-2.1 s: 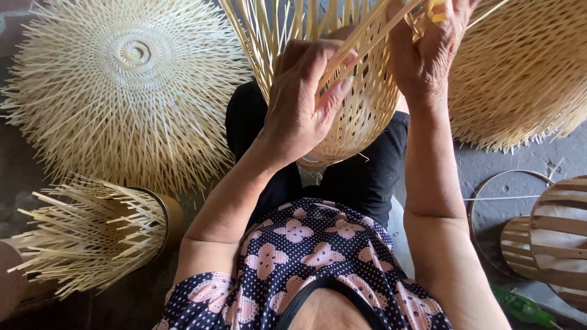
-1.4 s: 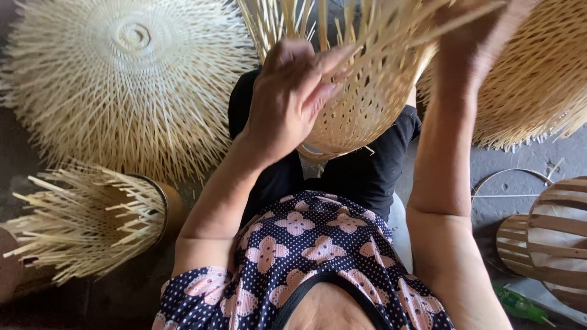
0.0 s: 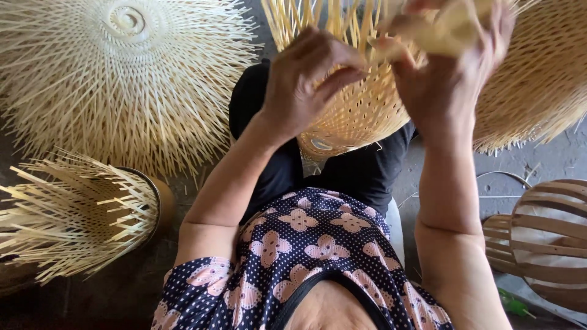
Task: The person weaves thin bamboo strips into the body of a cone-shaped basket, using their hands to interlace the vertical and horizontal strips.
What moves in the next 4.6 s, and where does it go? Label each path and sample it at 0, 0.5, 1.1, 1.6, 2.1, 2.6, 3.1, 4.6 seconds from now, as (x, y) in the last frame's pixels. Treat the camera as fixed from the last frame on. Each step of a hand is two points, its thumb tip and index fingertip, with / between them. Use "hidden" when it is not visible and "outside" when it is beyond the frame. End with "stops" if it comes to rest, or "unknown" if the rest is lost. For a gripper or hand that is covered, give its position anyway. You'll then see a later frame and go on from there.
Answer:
left hand: (367, 74)/(357, 64) (366, 82)/(357, 73) (365, 76)/(355, 66) (363, 77)/(355, 67) (359, 76)/(351, 68) (351, 71)/(348, 67) (351, 66)/(351, 57) (340, 44)/(338, 25)
right hand: (380, 30)/(400, 17) (375, 61)/(401, 37) (359, 57)/(392, 36) (360, 59)/(378, 31) (354, 64)/(372, 50) (368, 33)/(386, 25) (370, 38)/(382, 20) (378, 36)/(380, 30)

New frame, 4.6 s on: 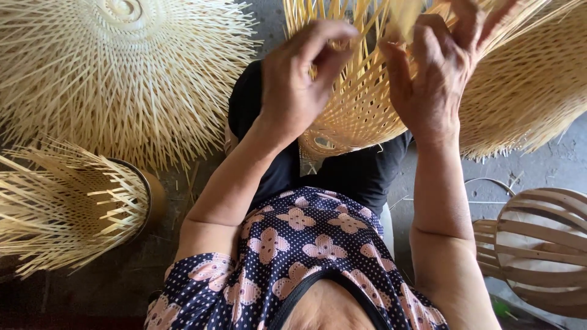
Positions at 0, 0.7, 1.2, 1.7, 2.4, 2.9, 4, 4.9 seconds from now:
cone-shaped woven bamboo basket: (360, 75) (372, 65) (367, 70) (372, 77) (368, 76) (367, 73) stops
left hand: (355, 44)/(357, 25) (369, 58)/(359, 26) (385, 67)/(376, 48) (381, 88)/(379, 66) (372, 83)/(369, 70) (370, 81)/(367, 69) (378, 44)/(368, 36) (358, 63)/(353, 58)
right hand: (393, 39)/(395, 33) (416, 40)/(413, 40) (428, 55)/(429, 52) (416, 46)/(418, 25) (390, 61)/(402, 54) (384, 77)/(397, 55) (385, 48)/(404, 38) (370, 38)/(385, 13)

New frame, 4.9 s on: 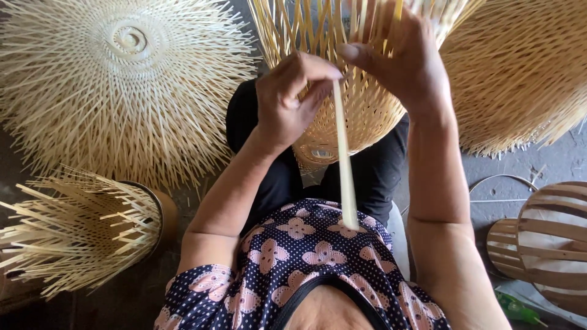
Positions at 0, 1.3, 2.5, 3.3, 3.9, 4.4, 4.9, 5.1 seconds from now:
left hand: (336, 74)/(330, 70) (339, 56)/(349, 32) (336, 66)/(347, 14) (336, 45)/(354, 31) (351, 56)/(368, 18) (360, 61)/(364, 59) (362, 70)/(365, 55) (364, 67)/(363, 68)
right hand: (344, 50)/(357, 25) (362, 56)/(380, 54) (341, 76)/(355, 64) (356, 71)/(372, 75) (356, 73)/(369, 67) (387, 55)/(387, 40) (368, 63)/(384, 64) (371, 58)/(387, 35)

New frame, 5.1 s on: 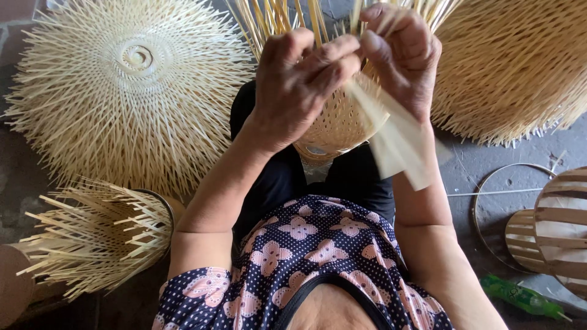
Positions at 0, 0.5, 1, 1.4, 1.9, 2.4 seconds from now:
cone-shaped woven bamboo basket: (338, 81) (337, 84) (338, 85) (347, 88) (340, 88) (349, 90)
left hand: (348, 64)/(346, 65) (354, 66)/(350, 51) (361, 68)/(359, 31) (363, 64)/(360, 55) (358, 91)/(357, 55) (355, 91)/(351, 71)
right hand: (355, 54)/(370, 30) (371, 54)/(372, 52) (375, 66)/(394, 54) (411, 79)/(427, 68) (373, 100)/(387, 93) (387, 63)/(395, 59)

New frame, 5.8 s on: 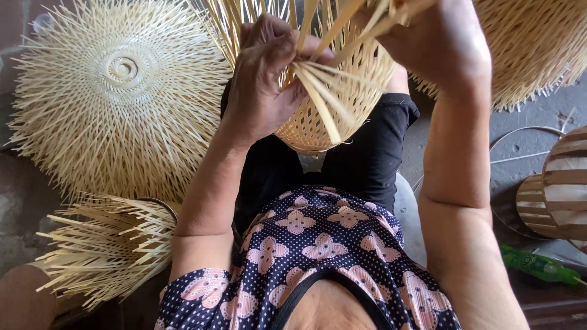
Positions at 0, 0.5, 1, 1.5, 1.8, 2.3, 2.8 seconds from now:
left hand: (334, 76)/(302, 43) (331, 66)/(331, 65) (334, 65)/(325, 38) (334, 66)/(299, 28) (339, 72)/(296, 37) (338, 65)/(329, 25) (332, 66)/(323, 49)

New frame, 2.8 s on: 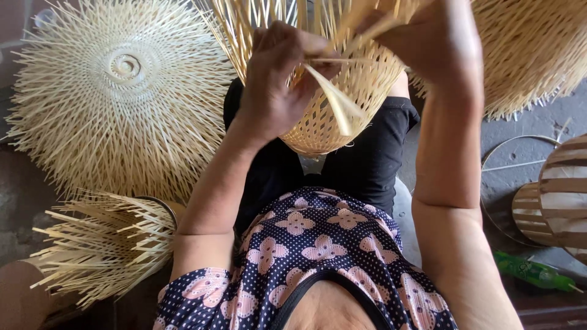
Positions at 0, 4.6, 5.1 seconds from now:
left hand: (338, 69)/(331, 52) (329, 63)/(323, 64) (335, 61)/(315, 41)

